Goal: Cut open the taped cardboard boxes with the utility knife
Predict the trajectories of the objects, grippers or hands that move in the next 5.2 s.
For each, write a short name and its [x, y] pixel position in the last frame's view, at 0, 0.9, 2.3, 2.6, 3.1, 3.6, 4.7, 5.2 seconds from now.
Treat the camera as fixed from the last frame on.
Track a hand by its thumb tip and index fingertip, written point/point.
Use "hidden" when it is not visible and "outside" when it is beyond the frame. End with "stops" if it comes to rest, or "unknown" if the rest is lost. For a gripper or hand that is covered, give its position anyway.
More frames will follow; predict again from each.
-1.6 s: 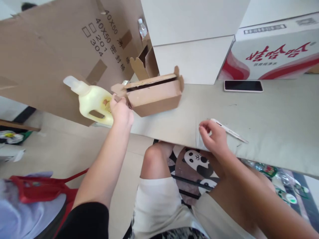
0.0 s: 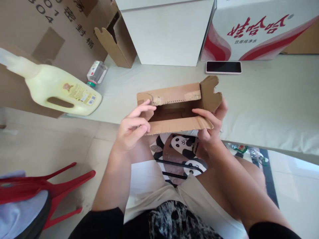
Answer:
small brown taped cardboard box: [177, 110] [172, 99] [171, 106] [174, 104] [172, 106] [166, 90] [184, 99] [182, 103]
white utility knife: [222, 124] [222, 124] [222, 124] [222, 124] [222, 124] [222, 124] hidden [207, 111]
left hand: [148, 125]/[149, 134] [148, 89]/[146, 82] [153, 108]/[151, 96] [162, 114]/[160, 94] [162, 125]/[159, 98] [148, 99]/[166, 101] [156, 113]/[154, 104] [177, 124]/[188, 123]
right hand: [199, 126]/[192, 114] [200, 114]/[198, 116] [196, 113]/[199, 104] [196, 113]/[199, 103] [198, 116]/[198, 106] [194, 121]/[193, 101] [194, 127]/[207, 101] [210, 107]/[208, 107]

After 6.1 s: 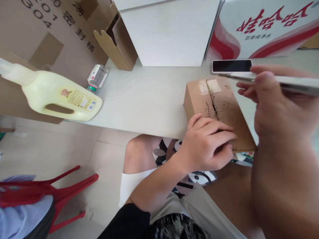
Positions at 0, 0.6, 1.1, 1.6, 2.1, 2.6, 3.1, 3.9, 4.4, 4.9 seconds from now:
small brown taped cardboard box: [215, 112] [216, 118] [217, 117] [215, 117] [216, 117] [217, 118] [216, 118] [195, 115] [182, 124] [190, 112]
white utility knife: [277, 82] [245, 96] [249, 98] [245, 98] [241, 101] [260, 104] [240, 103] [294, 104] [222, 107] [222, 107]
left hand: [228, 145]/[235, 142] [198, 93]/[201, 87] [194, 94]/[199, 91] [193, 96]/[196, 92] [195, 94]/[197, 92] [195, 94]/[197, 92] [196, 95]/[198, 92] [175, 98]/[175, 95] unknown
right hand: [256, 77]/[250, 72] [231, 93]/[227, 91] [234, 95]/[230, 96] [226, 96]/[220, 92] [225, 99]/[218, 95] [242, 97]/[230, 96] [223, 100]/[218, 96] [284, 93]/[268, 90] [205, 128]/[196, 119] [217, 108]/[214, 113]

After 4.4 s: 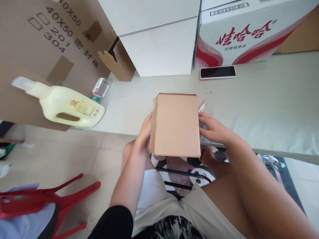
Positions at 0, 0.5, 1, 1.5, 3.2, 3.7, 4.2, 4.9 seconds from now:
small brown taped cardboard box: [175, 125] [181, 114] [178, 103] [180, 102] [165, 154] [174, 158] [159, 125] [186, 95]
right hand: [196, 127]/[188, 120] [203, 108]/[202, 113] [212, 109]/[200, 109] [195, 114]/[200, 108] [190, 129]/[184, 116] [184, 129]/[184, 132] [201, 112]/[196, 114] [214, 112]/[215, 111]

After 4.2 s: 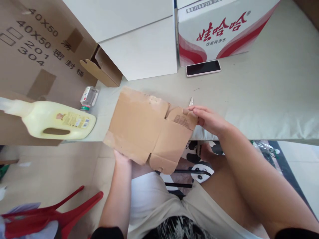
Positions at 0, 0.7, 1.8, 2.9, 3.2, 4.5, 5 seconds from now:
small brown taped cardboard box: [150, 129] [170, 97] hidden hidden hidden hidden hidden
small brown cardboard box with notched flaps: [103, 68] [103, 68] [103, 68] [103, 68] [103, 68] [105, 69] [102, 77]
white utility knife: [191, 103] [191, 103] [191, 103] [191, 103] [191, 103] [179, 106] [186, 104]
left hand: [117, 135]/[124, 131] [120, 122]/[130, 119] [163, 125]/[164, 120] [164, 126]/[164, 122] [163, 126]/[164, 121] [104, 69]/[103, 72] [93, 87]/[94, 87]
right hand: [187, 112]/[184, 114] [197, 111]/[201, 109] [236, 91]/[239, 87] [197, 78]/[198, 63] [191, 103]/[191, 96] [178, 124]/[177, 123] [185, 124]/[180, 122]

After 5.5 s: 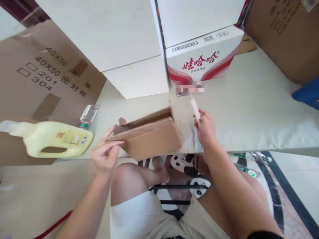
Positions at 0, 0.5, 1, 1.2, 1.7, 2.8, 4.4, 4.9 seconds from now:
small brown cardboard box with notched flaps: [149, 135] [173, 141] [171, 134] [169, 133] [164, 132] hidden [190, 136] [185, 135]
white utility knife: [196, 111] [215, 106] [218, 109] [220, 110] [206, 118] [199, 114] hidden [192, 124]
left hand: [114, 145]/[118, 143] [137, 139]/[137, 136] [152, 133]/[152, 122] [145, 122]/[146, 121] [144, 124]/[134, 115] unknown
right hand: [197, 120]/[195, 112] [198, 119]/[202, 122] [195, 126]/[201, 123] [194, 123]/[203, 124] [199, 141]/[194, 131] [186, 123]/[186, 123] unknown

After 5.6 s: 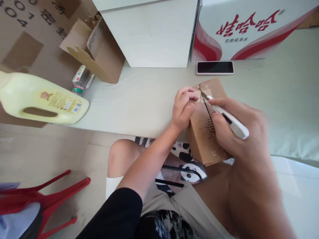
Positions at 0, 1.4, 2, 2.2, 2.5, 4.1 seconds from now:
small brown cardboard box with notched flaps: [208, 124] [179, 114] [181, 112] [182, 112] [180, 112] [174, 106]
white utility knife: [227, 117] [216, 110] [210, 112] [211, 113] [218, 108] [247, 129]
left hand: [194, 106]/[197, 102] [150, 106]/[158, 110] [163, 108]/[163, 110] [164, 108]/[163, 110] [160, 105]/[154, 105] [168, 130]/[180, 124]
right hand: [215, 116]/[207, 107] [208, 111]/[208, 102] [205, 109]/[199, 104] [204, 109]/[199, 104] [212, 107]/[209, 100] [225, 131]/[224, 133]

